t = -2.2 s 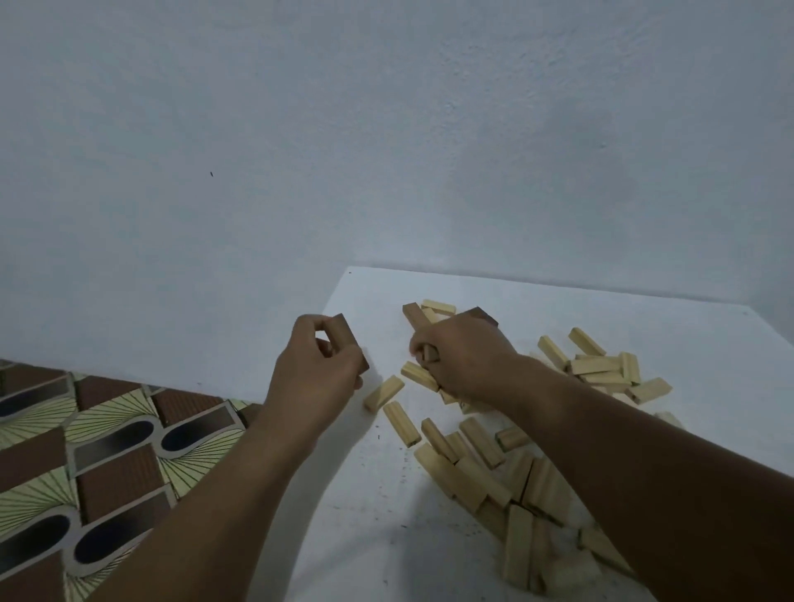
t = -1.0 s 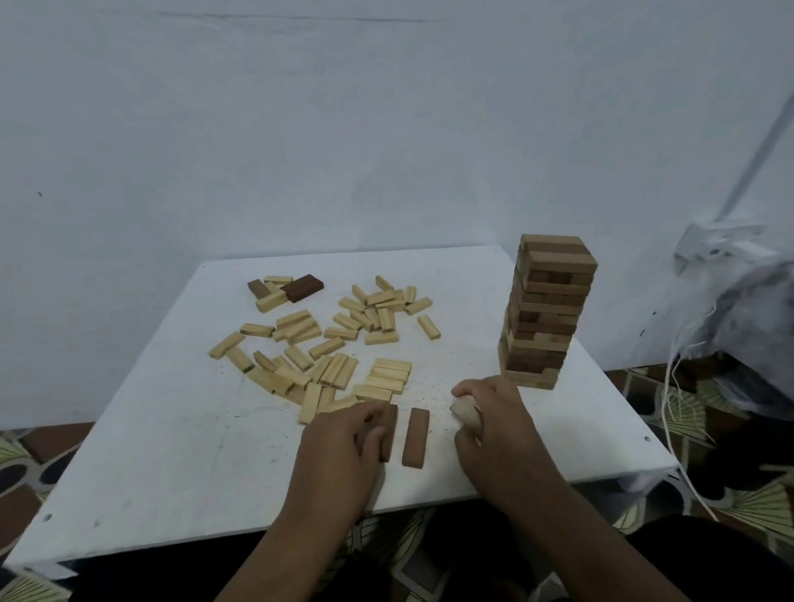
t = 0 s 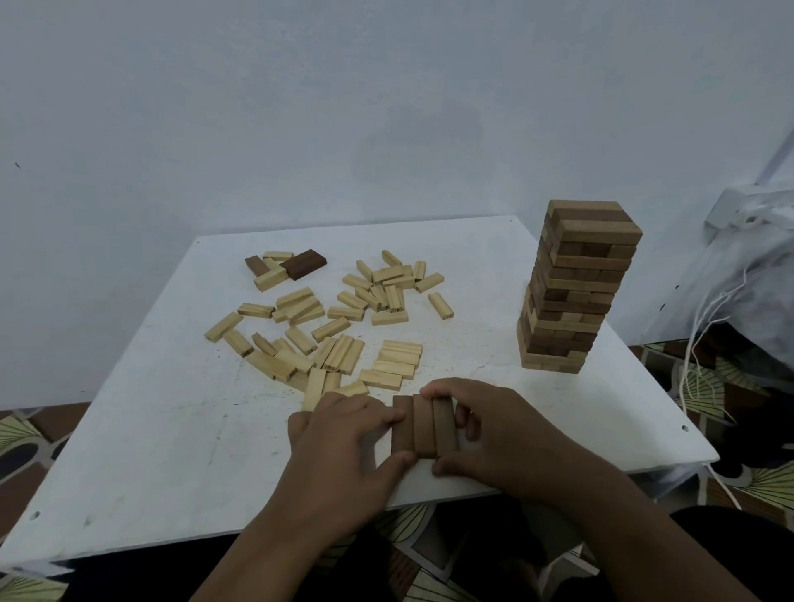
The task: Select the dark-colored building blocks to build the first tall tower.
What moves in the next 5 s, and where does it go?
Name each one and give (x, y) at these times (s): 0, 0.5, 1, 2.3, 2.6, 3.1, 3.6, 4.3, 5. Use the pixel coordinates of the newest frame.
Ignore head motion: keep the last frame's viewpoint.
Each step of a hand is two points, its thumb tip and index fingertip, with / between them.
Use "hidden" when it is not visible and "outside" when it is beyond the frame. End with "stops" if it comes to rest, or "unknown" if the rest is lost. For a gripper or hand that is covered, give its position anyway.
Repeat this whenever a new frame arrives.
brown wooden block: (403, 426) (403, 427) (403, 428) (584, 185) (574, 201) stops
reddish-brown wooden block: (423, 426) (423, 426) (424, 427) (610, 185) (599, 203) stops
grey-brown wooden block: (444, 426) (444, 425) (446, 425) (635, 186) (624, 202) stops
left hand: (417, 454)/(409, 415) (412, 461)/(401, 428) (419, 457)/(416, 400) (610, 205)/(589, 136) (591, 223)/(577, 153) (587, 225)/(576, 158) (571, 217)/(557, 142) (251, 222)/(264, 217) (247, 272)/(255, 265)
right hand: (427, 466)/(415, 388) (426, 464)/(420, 397) (433, 463)/(426, 400) (622, 215)/(635, 138) (614, 227)/(622, 149) (610, 233)/(615, 157) (613, 219)/(616, 126) (337, 218)/(335, 204) (311, 276)/(311, 264)

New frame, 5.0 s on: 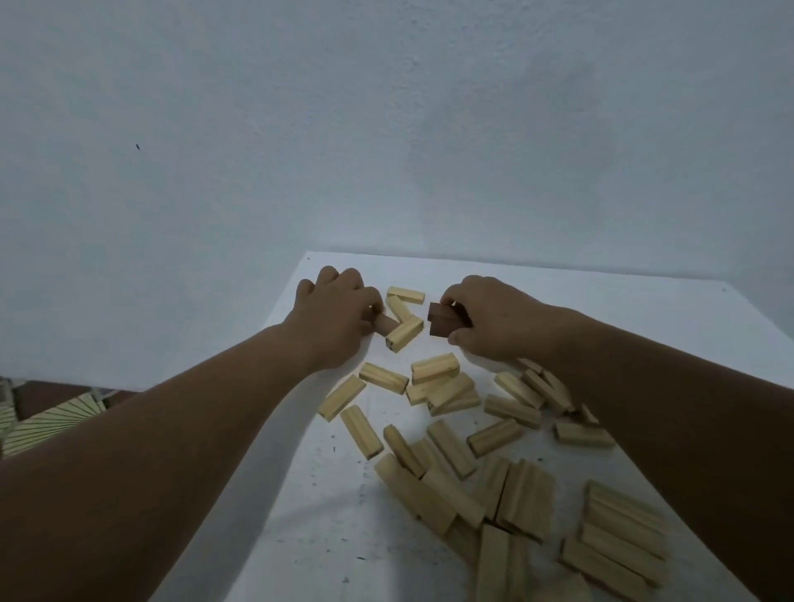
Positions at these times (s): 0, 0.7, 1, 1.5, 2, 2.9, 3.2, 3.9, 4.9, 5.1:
medium-brown wooden block: (385, 324) (653, 570) outside outside outside outside outside outside outside outside
pair of dark brown wooden blocks: (447, 320) outside outside outside outside outside outside outside outside outside
left hand: (369, 314)/(378, 304) (726, 577)/(678, 573) outside outside outside outside outside outside outside outside
right hand: (450, 333)/(449, 315) outside outside outside outside outside outside outside outside outside

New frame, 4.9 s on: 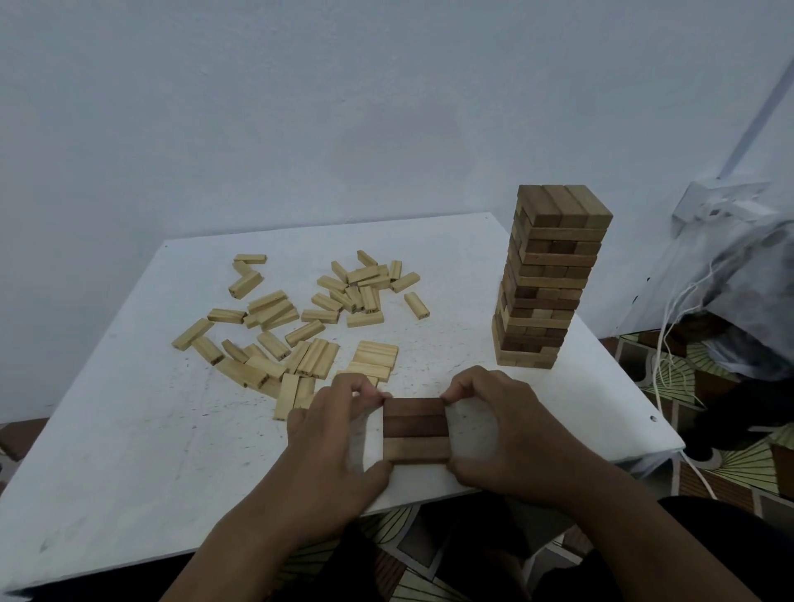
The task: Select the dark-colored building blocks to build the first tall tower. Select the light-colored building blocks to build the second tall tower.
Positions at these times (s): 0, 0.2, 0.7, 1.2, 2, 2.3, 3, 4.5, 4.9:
medium-brown wooden block: (416, 449) (422, 423) (517, 250) (582, 181) (573, 202) (573, 202) (573, 202) (573, 202) hidden
pair of dark brown wooden blocks: (414, 417) (420, 391) (509, 219) (574, 159) (565, 181) (565, 181) (565, 181) (565, 181) hidden
left hand: (392, 464)/(380, 396) (392, 436)/(364, 375) (488, 263)/(417, 202) (548, 179)/(509, 137) (555, 201)/(506, 127) (532, 164)/(534, 165) (529, 161)/(538, 168) (220, 413)/(236, 383) (231, 382)/(223, 349)
right hand: (442, 466)/(444, 401) (451, 440)/(460, 378) (555, 279)/(591, 222) (619, 190)/(657, 144) (607, 209)/(642, 161) (682, 167)/(617, 156) (658, 175)/(590, 179) (291, 411)/(282, 383) (241, 387)/(252, 345)

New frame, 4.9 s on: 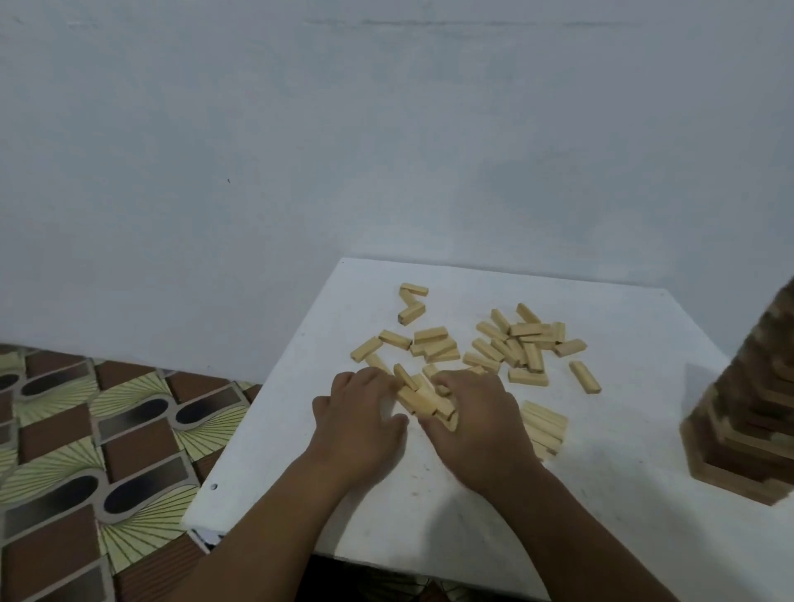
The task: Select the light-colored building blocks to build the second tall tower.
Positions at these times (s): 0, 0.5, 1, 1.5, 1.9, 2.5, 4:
light wooden block: (411, 403) (398, 416) (308, 466) (296, 455) (296, 446) (313, 435) (319, 437)
pair of light wooden blocks: (429, 400) (422, 404) (349, 438) (332, 442) (323, 444) (334, 433) (342, 431)
light wooden block: (395, 339) (395, 339) (395, 339) (395, 339) (395, 339) (395, 339) (381, 354)
left hand: (407, 407)/(402, 373) (396, 417)/(375, 419) (297, 467)/(315, 462) (298, 480)/(308, 450) (302, 469)/(313, 452) (319, 457)/(321, 451) (358, 349)/(358, 339)
right hand: (419, 416)/(431, 378) (412, 419)/(417, 392) (345, 448)/(350, 437) (342, 465)/(327, 447) (328, 460)/(315, 449) (340, 448)/(331, 441) (381, 361)/(386, 347)

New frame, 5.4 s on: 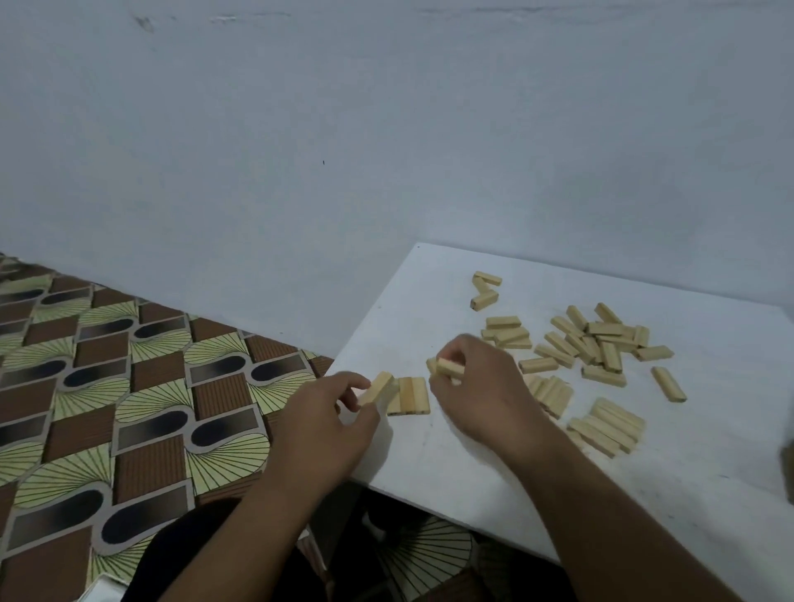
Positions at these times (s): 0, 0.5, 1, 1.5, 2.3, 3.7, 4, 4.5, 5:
light wooden block: (376, 390) (407, 448) (416, 454) (418, 454) (417, 452) (418, 465) (424, 470) (421, 457) (409, 401)
light wooden block: (434, 369) (439, 455) (439, 455) (432, 454) (430, 449) (427, 452) (426, 455) (422, 440) (407, 388)
light wooden block: (452, 369) (467, 429) (464, 448) (445, 453) (445, 447) (436, 440) (426, 441) (422, 425) (406, 375)
left hand: (374, 400)/(374, 382) (413, 456)/(412, 437) (421, 476)/(418, 455) (420, 477)/(423, 448) (407, 465)/(421, 454) (423, 476)/(420, 443) (405, 483)/(415, 451) (401, 466)/(382, 404) (394, 415)/(368, 376)
right hand: (439, 371)/(439, 362) (457, 427)/(453, 409) (454, 440)/(449, 422) (442, 471)/(435, 435) (428, 481)/(432, 436) (431, 481)/(438, 448) (443, 484)/(438, 446) (443, 471)/(446, 428) (433, 409)/(430, 370)

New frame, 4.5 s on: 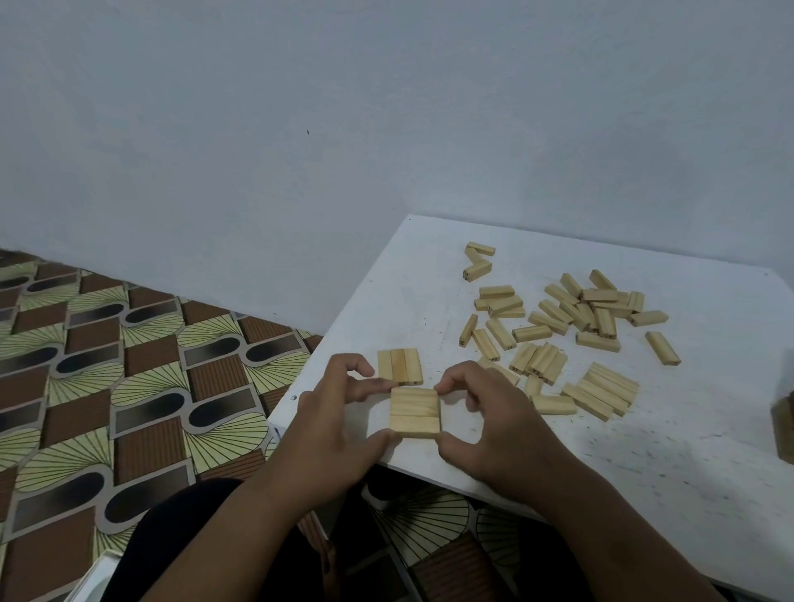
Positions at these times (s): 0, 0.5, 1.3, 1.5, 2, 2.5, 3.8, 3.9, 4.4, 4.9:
light wooden block: (414, 426) (402, 372) stops
light wooden block: (414, 410) (399, 358) stops
light wooden block: (414, 395) (398, 346) stops
light wooden block: hidden hidden hidden hidden hidden (485, 400) (393, 419) (397, 422) (419, 420) (417, 418)
light wooden block: (501, 372) (501, 372) (501, 372) (501, 372) (501, 372) (501, 372) (443, 401) (436, 404) (440, 412) (433, 414)
light wooden block: (555, 405) (555, 405) (555, 405) (555, 405) (555, 405) hidden (460, 398) (453, 404) (459, 398) (448, 413)
left hand: (394, 436)/(373, 374) (386, 386)/(359, 347) (387, 381)/(369, 335) (386, 379)/(370, 331) (382, 382)/(366, 329) (403, 384)/(406, 342) (403, 420)/(410, 410) (409, 418)/(413, 408) (413, 422)/(422, 403) (429, 442)/(423, 413)
right hand: (436, 440)/(439, 396) (426, 379)/(422, 340) (422, 382)/(421, 335) (420, 381)/(421, 334) (424, 380)/(423, 333) (497, 371)/(492, 350) (452, 392)/(444, 363) (440, 398)/(434, 365) (442, 391)/(447, 364) (434, 436)/(425, 380)

